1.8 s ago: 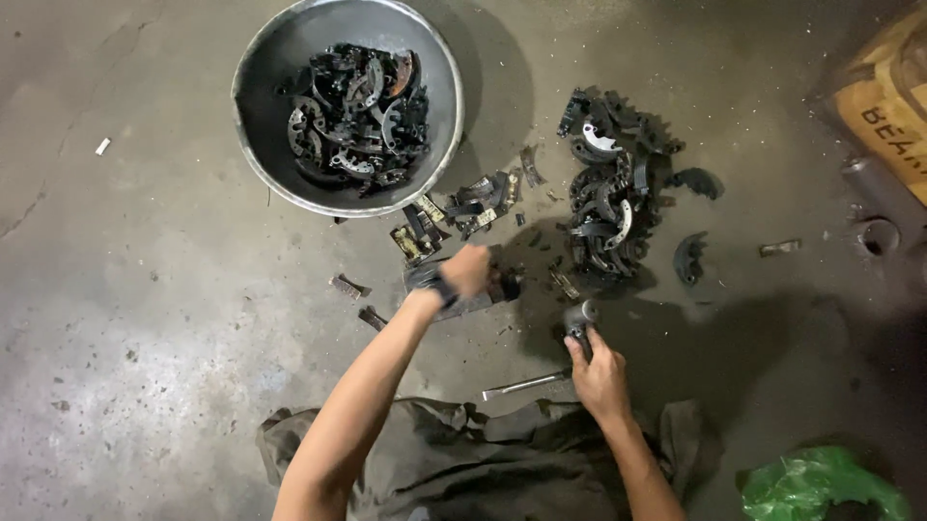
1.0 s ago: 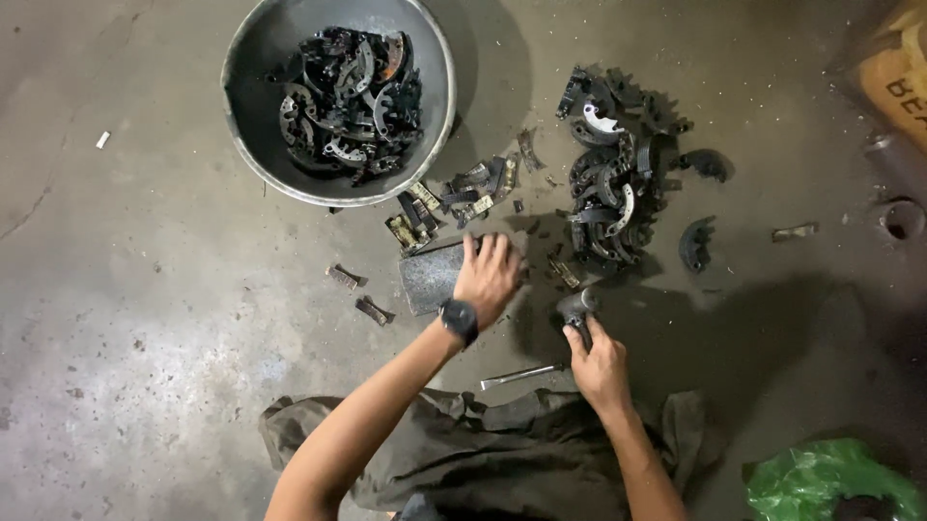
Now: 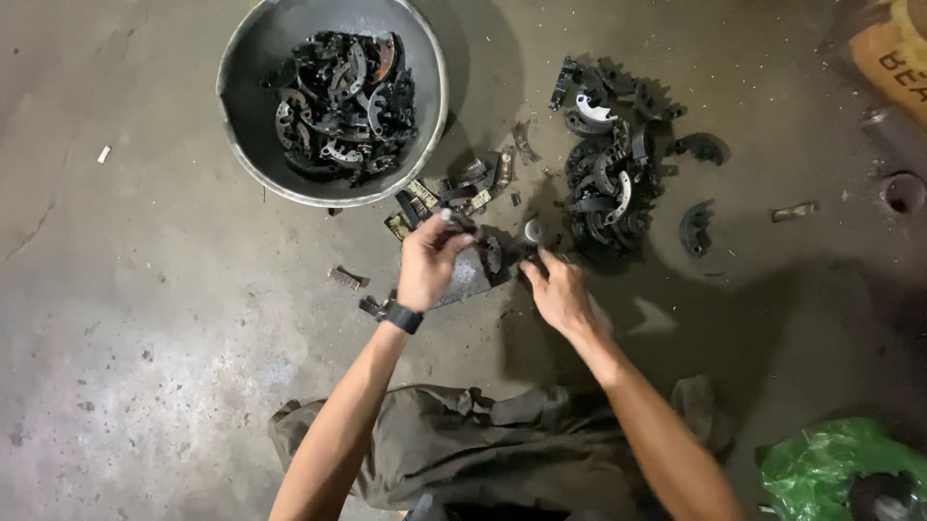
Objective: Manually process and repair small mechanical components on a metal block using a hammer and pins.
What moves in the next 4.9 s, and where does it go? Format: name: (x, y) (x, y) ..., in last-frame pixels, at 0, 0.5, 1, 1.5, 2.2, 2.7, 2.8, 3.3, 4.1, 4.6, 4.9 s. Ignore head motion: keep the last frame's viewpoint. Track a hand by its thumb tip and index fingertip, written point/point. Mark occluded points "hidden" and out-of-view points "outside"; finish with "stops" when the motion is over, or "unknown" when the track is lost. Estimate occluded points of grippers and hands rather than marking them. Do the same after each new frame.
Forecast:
steel T-shaped hammer: (533, 246) (568, 263) (577, 268) (582, 271) (578, 266) (581, 266) (579, 261) (560, 309) (539, 325) (561, 308) (583, 297)
thin steel chisel: (455, 221) (511, 235) (519, 248) (519, 241) (521, 242) (522, 244) (525, 246) (446, 222) (453, 231) (490, 222) (519, 243)
left hand: (469, 236)/(468, 221) (511, 246)/(502, 237) (518, 257)/(513, 247) (514, 253)/(510, 241) (517, 255)/(513, 245) (521, 257)/(514, 247) (521, 258)/(521, 245) (452, 237)/(445, 227) (464, 245)/(458, 234) (497, 241)/(493, 224) (515, 257)/(507, 249)
right hand: (524, 259)/(538, 243) (563, 282)/(562, 270) (572, 288)/(571, 270) (577, 291)/(573, 278) (573, 288)/(569, 267) (576, 285)/(571, 272) (575, 281)/(572, 269) (565, 327)/(565, 299) (508, 285)/(503, 237) (583, 339)/(591, 308) (575, 329)/(586, 320)

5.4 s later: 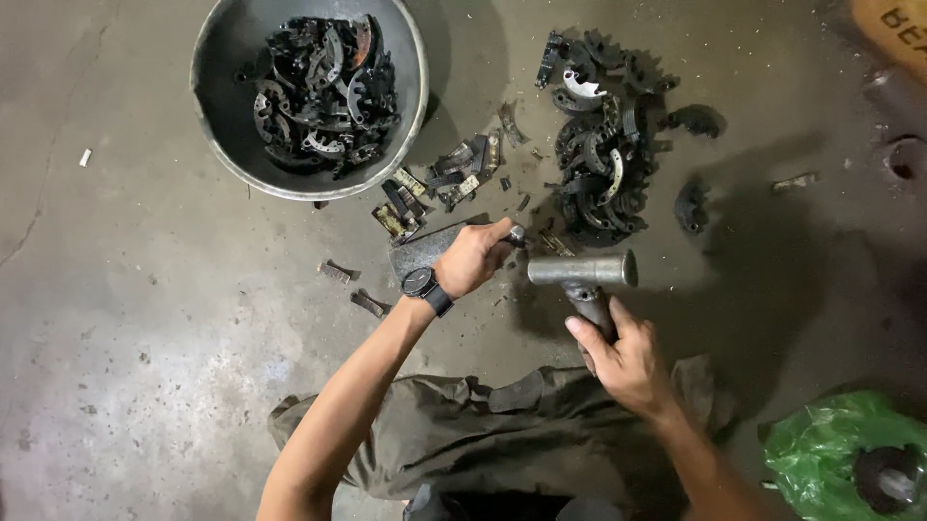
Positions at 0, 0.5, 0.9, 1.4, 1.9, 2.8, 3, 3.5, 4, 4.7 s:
steel T-shaped hammer: (584, 287) (579, 284) (587, 265) (586, 240) (580, 247) (573, 229) (551, 219) (612, 294) (626, 288) (618, 282)
thin steel chisel: (513, 237) (517, 242) (526, 239) (528, 237) (490, 215) (513, 219) (506, 216) (528, 344) stops
dark curved brake shoe: (498, 248) (498, 248) (498, 248) (498, 248) (498, 248) (498, 248) (498, 248) (506, 244) (486, 238) (455, 254)
left hand: (505, 249)/(502, 239) (493, 256)/(509, 239) (497, 253)/(519, 235) (499, 252)/(514, 238) (488, 224)/(478, 219) (497, 234)/(502, 221) (495, 225)/(496, 216) (495, 264)/(500, 240) (496, 255)/(496, 228) (454, 275)/(443, 244)
right hand: (571, 323)/(580, 324) (568, 321)/(576, 324) (585, 308)/(594, 266) (581, 275)/(603, 234) (576, 285)/(592, 244) (569, 268)/(586, 226) (553, 250)/(567, 211) (608, 318)/(627, 286) (636, 318)/(652, 297) (606, 300)/(619, 282)

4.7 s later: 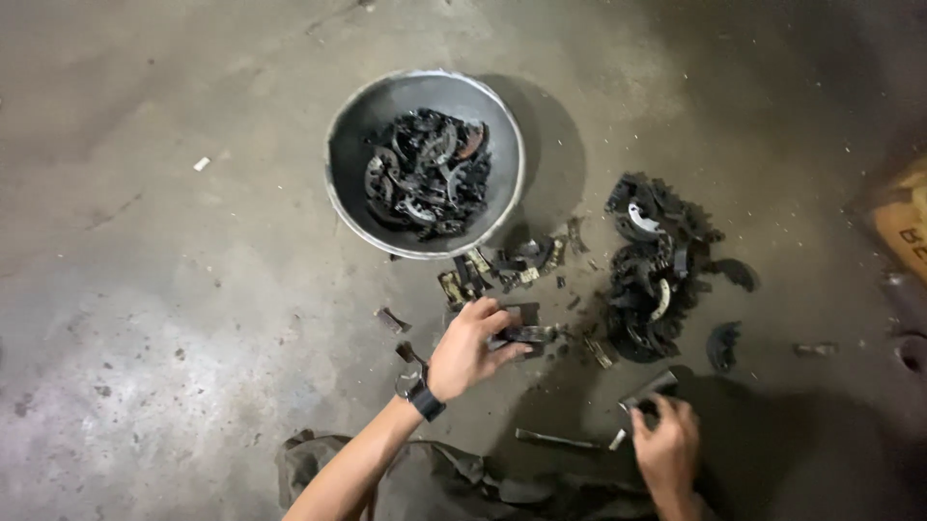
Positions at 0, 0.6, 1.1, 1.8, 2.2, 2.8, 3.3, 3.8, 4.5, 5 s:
steel T-shaped hammer: (649, 397) (652, 404) (642, 417) (653, 405) (549, 348) (539, 330) (549, 331) (549, 335) (533, 327) (549, 334)
dark curved brake shoe: (524, 334) (552, 247) (493, 168) stops
dark curved brake shoe: (618, 197) (618, 197) (610, 203) (482, 330) (485, 324) (483, 326) (483, 325) (482, 325) (475, 326) (491, 330)
left hand: (518, 352)/(516, 322) (563, 256)/(559, 222) (603, 215)/(593, 209) (478, 355)/(474, 347) (496, 356)/(489, 336) (495, 357)/(488, 337) (492, 358)/(486, 338) (490, 360)/(486, 340) (488, 361)/(482, 342) (467, 324)/(461, 340)
right hand: (633, 411)/(649, 397) (647, 420)/(677, 415) (640, 431)/(679, 422) (665, 439)/(676, 429) (545, 381)/(554, 374) (536, 364)/(552, 359) (540, 362)/(553, 356) (539, 361)/(550, 347) (533, 351)/(539, 358) (543, 366)/(551, 368)

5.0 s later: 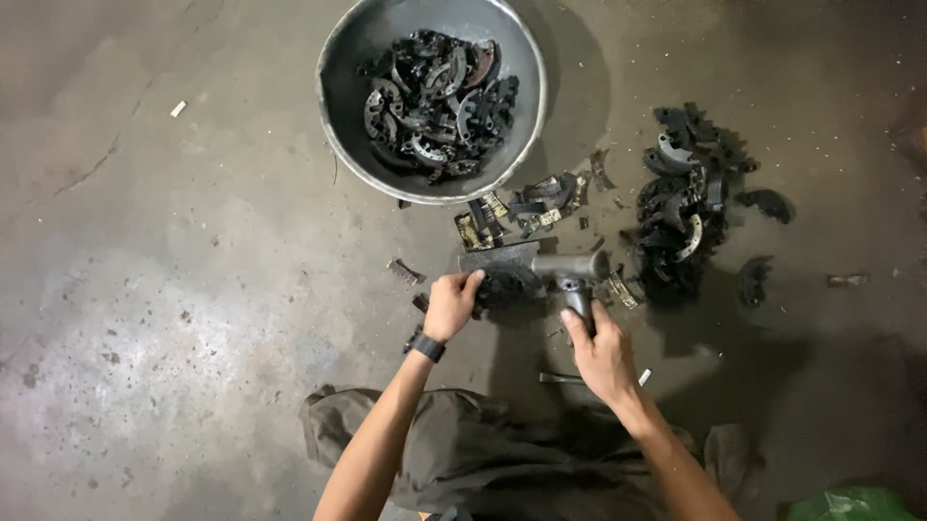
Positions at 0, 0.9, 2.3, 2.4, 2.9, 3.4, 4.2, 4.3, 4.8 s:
steel T-shaped hammer: (572, 281) (546, 248) (604, 269) (569, 285) (556, 288) (579, 269) (564, 285) (567, 269) (563, 260)
left hand: (480, 274)/(474, 291) (499, 294)/(486, 291) (495, 293)/(476, 297) (495, 290)/(477, 293) (494, 292)/(476, 296) (499, 307)/(508, 291) (511, 300)/(501, 281) (508, 297)/(499, 277) (503, 301)/(497, 281)
right hand: (568, 314)/(574, 316) (554, 295)/(567, 286) (584, 300)/(592, 304) (552, 303)/(564, 308) (548, 305)/(565, 298) (574, 310)/(582, 319) (562, 317)/(572, 321) (565, 310)/(576, 306) (564, 300)/(579, 296)

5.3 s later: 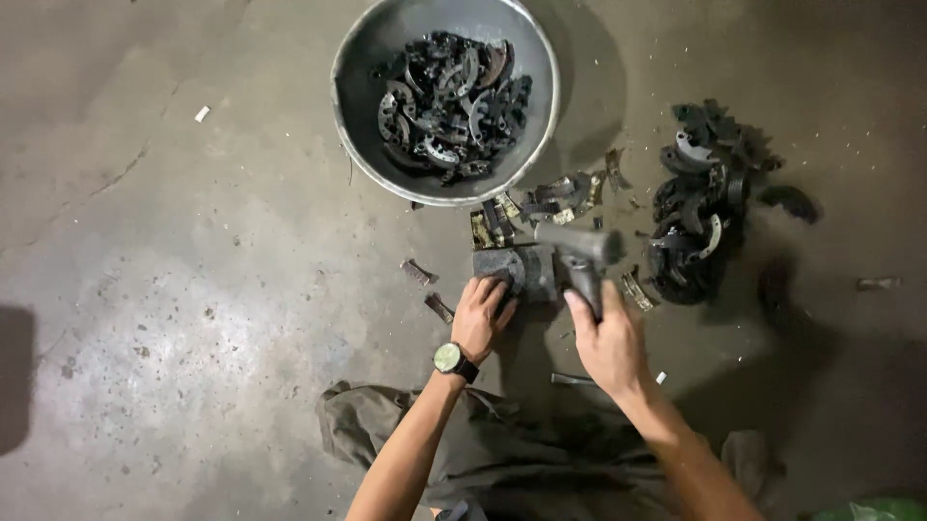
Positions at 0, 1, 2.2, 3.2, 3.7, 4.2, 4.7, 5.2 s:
steel T-shaped hammer: (579, 259) (589, 267) (547, 271) (569, 273) (570, 284) (545, 281) (628, 279) (663, 309)
dark curved brake shoe: (507, 268) (509, 275) (511, 276) (510, 278) (512, 278) (505, 275) (524, 281) (592, 279)
left hand: (512, 302)/(506, 282) (509, 307)/(506, 288) (504, 307)/(503, 288) (506, 311)/(502, 293) (484, 283)/(482, 292) (495, 288)/(483, 285) (498, 288)/(494, 274) (552, 273)/(564, 260)
right hand: (573, 299)/(587, 298) (580, 303)/(596, 294) (550, 302)/(558, 296) (569, 305)/(581, 308) (569, 318)/(581, 319) (545, 303)/(560, 287) (623, 315)/(633, 318) (654, 342)/(660, 357)

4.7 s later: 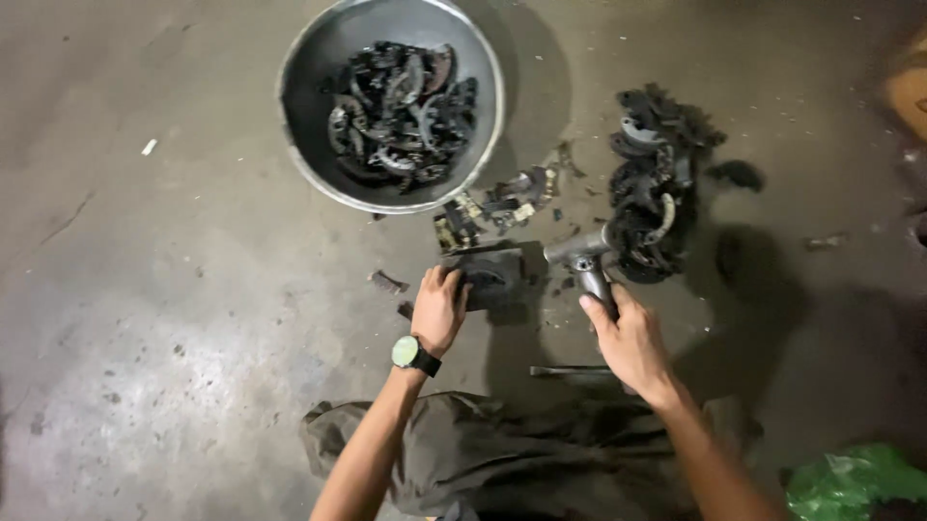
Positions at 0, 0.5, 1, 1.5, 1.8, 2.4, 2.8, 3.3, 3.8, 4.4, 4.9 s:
steel T-shaped hammer: (585, 262) (626, 287) (617, 279) (574, 282) (622, 280) (653, 299) (636, 293) (608, 292) (608, 298) (549, 293) (615, 309)
thin steel chisel: (571, 370) (571, 370) (580, 367) (506, 292) (544, 245) (561, 263) (562, 269) (540, 270) (528, 252) (494, 225) (551, 263)
dark curved brake shoe: (482, 276) (550, 266) (552, 273) (552, 273) (552, 273) (552, 273) (552, 273) (552, 273) (552, 273) (552, 273) hidden
left hand: (466, 287)/(460, 274) (518, 266)/(528, 252) (569, 371)/(576, 355) (515, 310)/(513, 301) (551, 264)/(554, 250) (564, 273)/(557, 268) (551, 281)/(567, 269) (533, 274)/(543, 268) (543, 261)/(542, 254) (521, 239)/(519, 235) (561, 274)/(551, 266)
right hand: (584, 297)/(595, 299) (622, 320)/(630, 334) (611, 313)/(615, 323) (573, 311)/(574, 320) (615, 314)/(617, 321) (645, 345)/(643, 355) (636, 336)/(640, 333) (609, 330)/(622, 333) (610, 341)/(612, 342) (556, 330)/(566, 318) (612, 344)/(621, 352)

